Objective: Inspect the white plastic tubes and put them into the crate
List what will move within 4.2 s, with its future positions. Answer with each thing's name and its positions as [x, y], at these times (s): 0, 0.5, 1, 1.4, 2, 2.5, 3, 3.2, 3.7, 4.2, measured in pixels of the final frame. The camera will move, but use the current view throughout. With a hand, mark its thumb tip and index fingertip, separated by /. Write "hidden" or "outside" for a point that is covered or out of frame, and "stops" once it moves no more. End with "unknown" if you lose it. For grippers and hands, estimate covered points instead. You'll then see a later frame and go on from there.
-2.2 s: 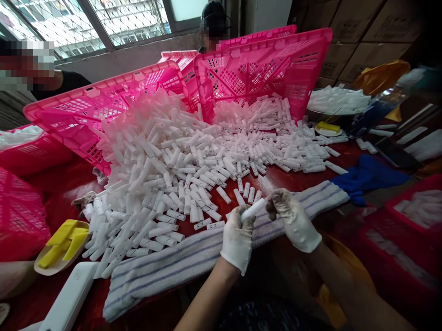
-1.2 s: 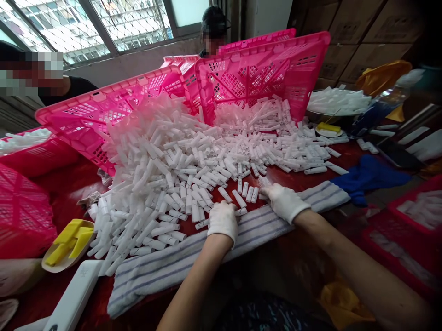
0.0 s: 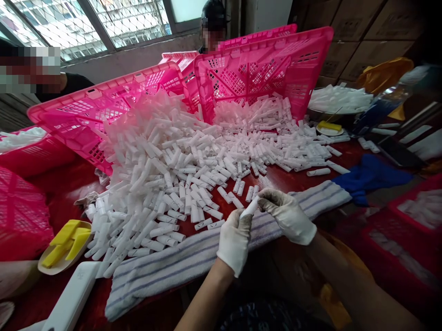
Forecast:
white plastic tube: [215, 225] [215, 225] [218, 200] [223, 206] [243, 203] [242, 208] [298, 245] hidden hidden hidden
white plastic tube: [249, 194] [249, 194] [249, 194] [249, 194] [249, 194] [249, 194] [249, 194] [244, 197] [259, 189] [257, 189]
left hand: [249, 211]/[249, 217] [220, 216]/[225, 208] [222, 204]/[219, 198] [231, 207]/[222, 203] [243, 210]/[245, 217] [237, 206]/[247, 223] [214, 218]/[216, 206] [231, 207]/[239, 200] [238, 202]/[233, 199] [244, 209]/[242, 206]

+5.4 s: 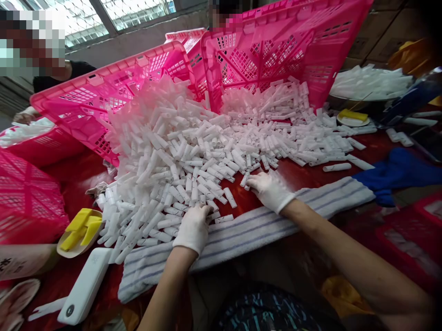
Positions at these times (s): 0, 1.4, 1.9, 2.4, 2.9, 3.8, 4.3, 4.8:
white plastic tube: [213, 216] [261, 203] [268, 203] hidden hidden hidden hidden hidden
white plastic tube: hidden [219, 200] [219, 200] [222, 200] [222, 195] [247, 199] [293, 215] hidden
white plastic tube: hidden [239, 177] [239, 177] [239, 177] [244, 178] [261, 185] hidden hidden
white plastic tube: hidden [208, 209] [208, 209] [208, 209] [208, 209] [208, 209] [208, 209] [217, 202]
white plastic tube: hidden [230, 209] [230, 209] [230, 209] [230, 209] [230, 209] [230, 209] [243, 195]
left hand: [210, 216]/[215, 211] [250, 202]/[261, 217] [256, 198]/[264, 214] [225, 203]/[229, 196] [227, 192]/[220, 190] [248, 202]/[248, 203] [240, 208]/[231, 200] [223, 204]/[220, 199]
right hand: [253, 187]/[246, 187] [269, 192]/[268, 189] [273, 193]/[274, 191] [301, 210]/[305, 207] [241, 180]/[240, 172] [257, 185]/[256, 186] [290, 208]/[295, 202] [242, 196]/[241, 192]

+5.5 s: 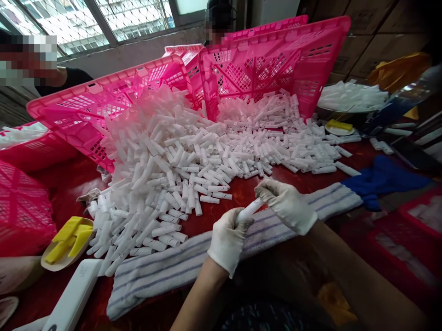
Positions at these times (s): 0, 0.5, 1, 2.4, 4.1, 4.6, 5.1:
white plastic tube: [210, 200] [210, 200] [213, 200] [241, 207] hidden hidden hidden
white plastic tube: hidden hidden hidden hidden [220, 217] [239, 209] [262, 213]
left hand: [252, 217]/[248, 211] [252, 215]/[252, 218] [216, 206]/[220, 200] [247, 213]/[246, 213] [216, 221]/[218, 214] [241, 210]/[238, 209] [264, 219]/[259, 221]
right hand: [252, 189]/[256, 196] [258, 202]/[259, 198] unknown

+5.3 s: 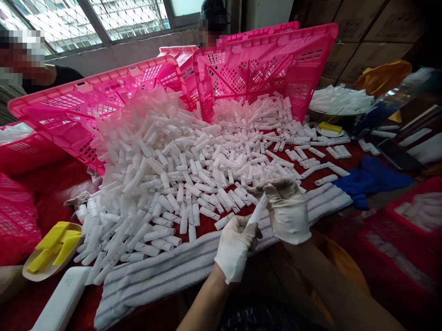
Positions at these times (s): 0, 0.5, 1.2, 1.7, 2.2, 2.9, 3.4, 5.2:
white plastic tube: [257, 211] [245, 213] hidden hidden hidden hidden hidden hidden
white plastic tube: hidden hidden [229, 215] [243, 214] [245, 211] [265, 229] hidden hidden
white plastic tube: hidden hidden [266, 206] [264, 195] [257, 198] hidden hidden hidden
left hand: [257, 220]/[253, 227] [247, 218]/[242, 221] [224, 221]/[223, 215] [245, 217]/[242, 209] [245, 220]/[239, 210] [253, 229]/[250, 215] [216, 212]/[217, 207] [209, 208]/[215, 203]
right hand: [264, 184]/[271, 184] [255, 200]/[255, 200] [263, 205]/[262, 201] [262, 191]/[269, 187] [253, 199]/[254, 198] [275, 214]/[275, 216] unknown

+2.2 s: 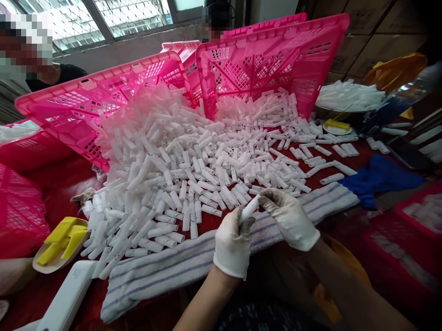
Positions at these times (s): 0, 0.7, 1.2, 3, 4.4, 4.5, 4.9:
white plastic tube: [249, 209] [269, 228] hidden hidden hidden hidden hidden
white plastic tube: hidden hidden hidden [213, 196] [259, 213] [259, 213] [261, 222]
left hand: [248, 218]/[242, 208] [257, 228]/[254, 213] [219, 210]/[220, 205] [212, 206]/[218, 201] [255, 213]/[263, 225] [252, 212]/[264, 228] [253, 213]/[269, 233]
right hand: [257, 197]/[258, 196] [279, 213]/[279, 215] unknown

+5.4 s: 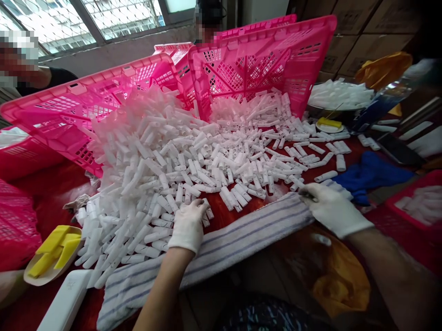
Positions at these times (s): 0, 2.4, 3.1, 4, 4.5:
white plastic tube: [207, 209] [319, 239] hidden hidden hidden
white plastic tube: hidden [227, 208] [245, 210] [253, 210] [251, 213]
left hand: [203, 213]/[212, 206] [228, 208]/[233, 200] [249, 215]/[246, 210] [254, 216]/[247, 210] [254, 218]/[247, 211]
right hand: [300, 196]/[299, 194] [309, 206]/[316, 206] [254, 200]/[257, 201] [264, 195]/[265, 196] [260, 200]/[261, 202]

